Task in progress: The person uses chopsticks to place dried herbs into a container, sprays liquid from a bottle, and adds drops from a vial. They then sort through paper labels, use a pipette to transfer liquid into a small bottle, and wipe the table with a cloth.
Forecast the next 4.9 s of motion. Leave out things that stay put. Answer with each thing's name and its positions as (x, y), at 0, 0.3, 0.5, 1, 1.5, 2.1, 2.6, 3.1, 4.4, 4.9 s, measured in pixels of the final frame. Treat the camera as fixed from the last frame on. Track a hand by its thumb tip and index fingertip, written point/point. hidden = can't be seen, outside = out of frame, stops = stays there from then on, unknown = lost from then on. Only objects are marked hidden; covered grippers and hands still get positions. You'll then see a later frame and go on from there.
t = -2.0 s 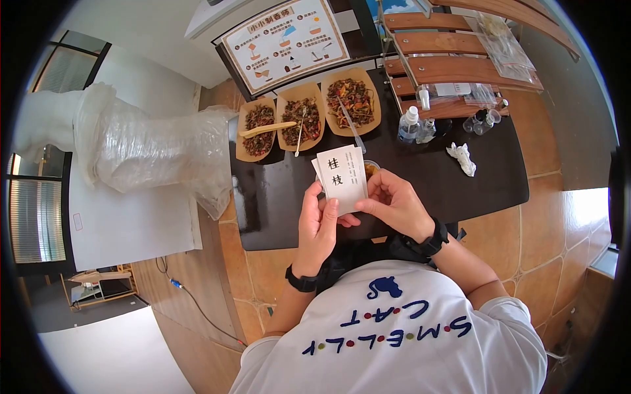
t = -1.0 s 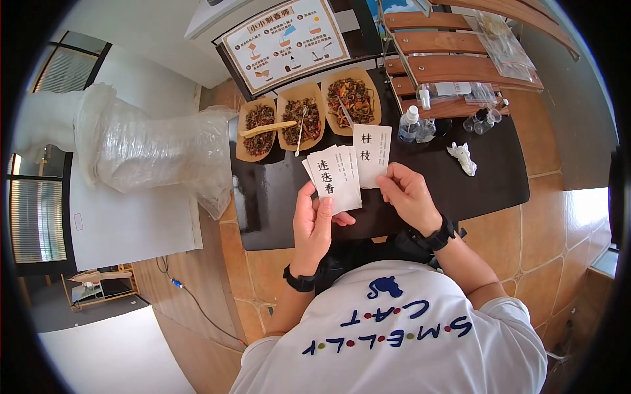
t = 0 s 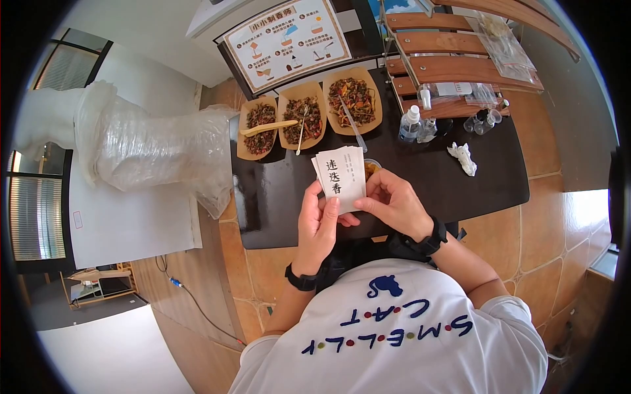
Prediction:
paper label reading 迷迭香: (342, 180) (343, 180) (344, 180) (364, 169) (386, 150) (377, 156) hidden hidden hidden hidden
paper label reading 白芷: hidden hidden hidden (337, 178) (335, 176) (338, 177) (341, 178) (353, 177) (384, 141) (370, 153)
left hand: (334, 198)/(331, 178) (336, 198)/(331, 177) (336, 198)/(332, 177) (331, 198)/(329, 179) (323, 195)/(320, 178) (326, 197)/(324, 179) (328, 196)/(328, 179) (329, 198)/(332, 181) (320, 196)/(322, 182) (322, 196)/(324, 182)
right hand: (357, 199)/(369, 198) (357, 201)/(370, 200) (358, 200)/(370, 199) (367, 191)/(367, 190) (386, 170)/(380, 166) (380, 175)/(374, 183) (361, 192)/(364, 201) (360, 195)/(367, 195) (387, 166)/(386, 171) (376, 179)/(375, 179)

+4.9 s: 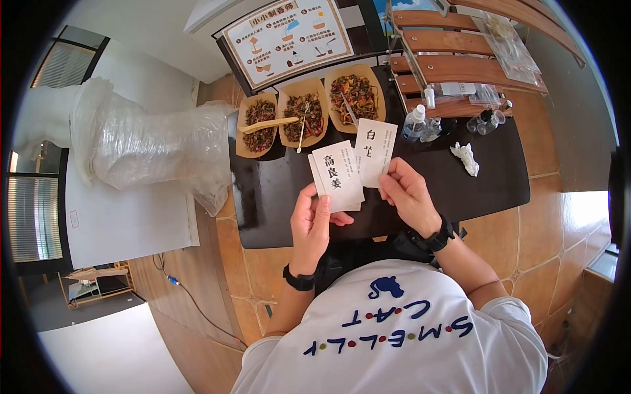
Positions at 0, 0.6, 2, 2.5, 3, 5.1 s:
right hand: (381, 179)/(379, 179) (365, 193)/(365, 203) (360, 200)/(371, 199) stops

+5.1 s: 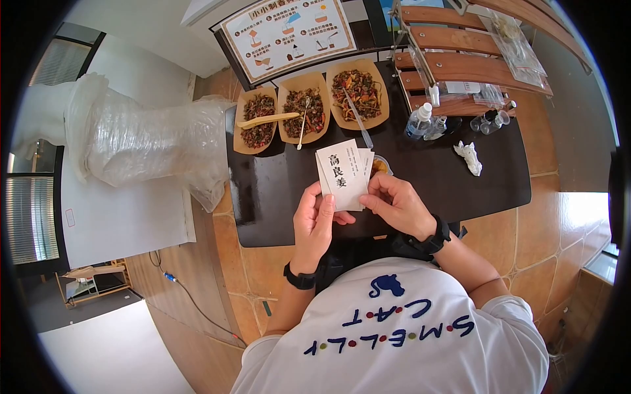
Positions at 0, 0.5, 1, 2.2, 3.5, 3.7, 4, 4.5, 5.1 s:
stack of white paper herb labels: (343, 176) (343, 175) (342, 175) (336, 181) (345, 181) (346, 181) (345, 183) (347, 186) (341, 190)
paper label reading 高良姜: (342, 175) (342, 174) (341, 174) (399, 136) hidden hidden hidden hidden hidden
right hand: (361, 200)/(372, 200) (361, 199)/(371, 199) (360, 200)/(370, 199) (393, 168)/(389, 167) (359, 200)/(368, 199) (360, 198)/(366, 200) (362, 198)/(364, 201) (364, 200)/(365, 203) (357, 206)/(361, 207)

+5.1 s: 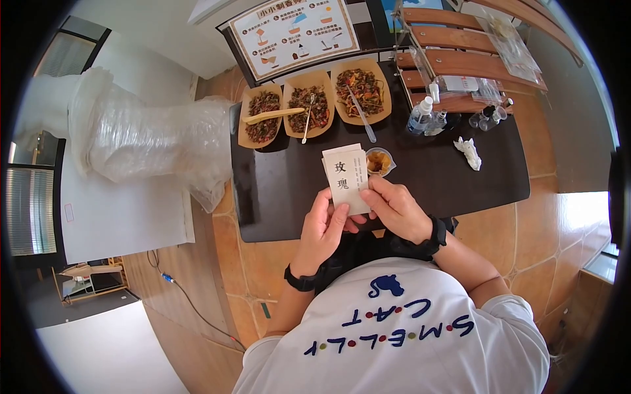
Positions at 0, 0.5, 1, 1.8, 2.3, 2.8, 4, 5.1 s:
right hand: (362, 195)/(366, 197) (352, 212)/(365, 204) (355, 213)/(367, 210) (363, 210)/(379, 207) (358, 213)/(375, 209) stops

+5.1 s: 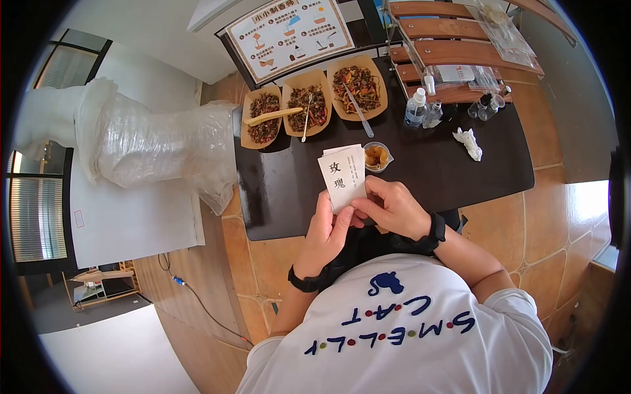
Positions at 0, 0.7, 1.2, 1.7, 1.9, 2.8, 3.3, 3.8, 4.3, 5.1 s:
stack of white paper herb labels: (343, 177) (341, 177) (341, 177) (342, 177) (341, 176) (501, 76) (466, 29) (449, 20) (451, 20) (470, 25)
left hand: (348, 206)/(348, 190) (344, 203)/(347, 190) (346, 205)/(347, 191) (346, 205)/(347, 191) (346, 203)/(346, 192) (336, 201)/(337, 188) (317, 208)/(318, 196) (305, 205)/(306, 193) unknown
right hand: (354, 205)/(370, 202) (355, 204)/(369, 201) (356, 204)/(370, 204) (356, 204)/(368, 204) (356, 204)/(367, 203) (490, 100)/(485, 108) (473, 47)/(490, 58) (436, 36)/(465, 23) (450, 34)/(467, 23) (470, 18)/(472, 8)

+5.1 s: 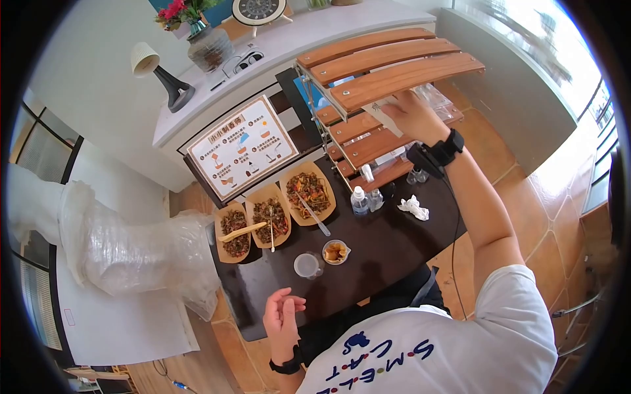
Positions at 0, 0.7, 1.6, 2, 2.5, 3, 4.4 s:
stack of white paper herb labels: (385, 115) (398, 116) (389, 122) (393, 110) (388, 113) (385, 129) (385, 129)
small clear plastic jar with lid: (308, 265) (308, 265) (308, 265) (308, 265) (308, 265) (308, 265) (328, 282)
right hand: (384, 107)/(386, 93) (399, 125)/(396, 112) (409, 123)/(389, 103) (402, 112)/(395, 93) (397, 116)/(398, 103) (363, 249)/(350, 226) (342, 291)/(325, 263)

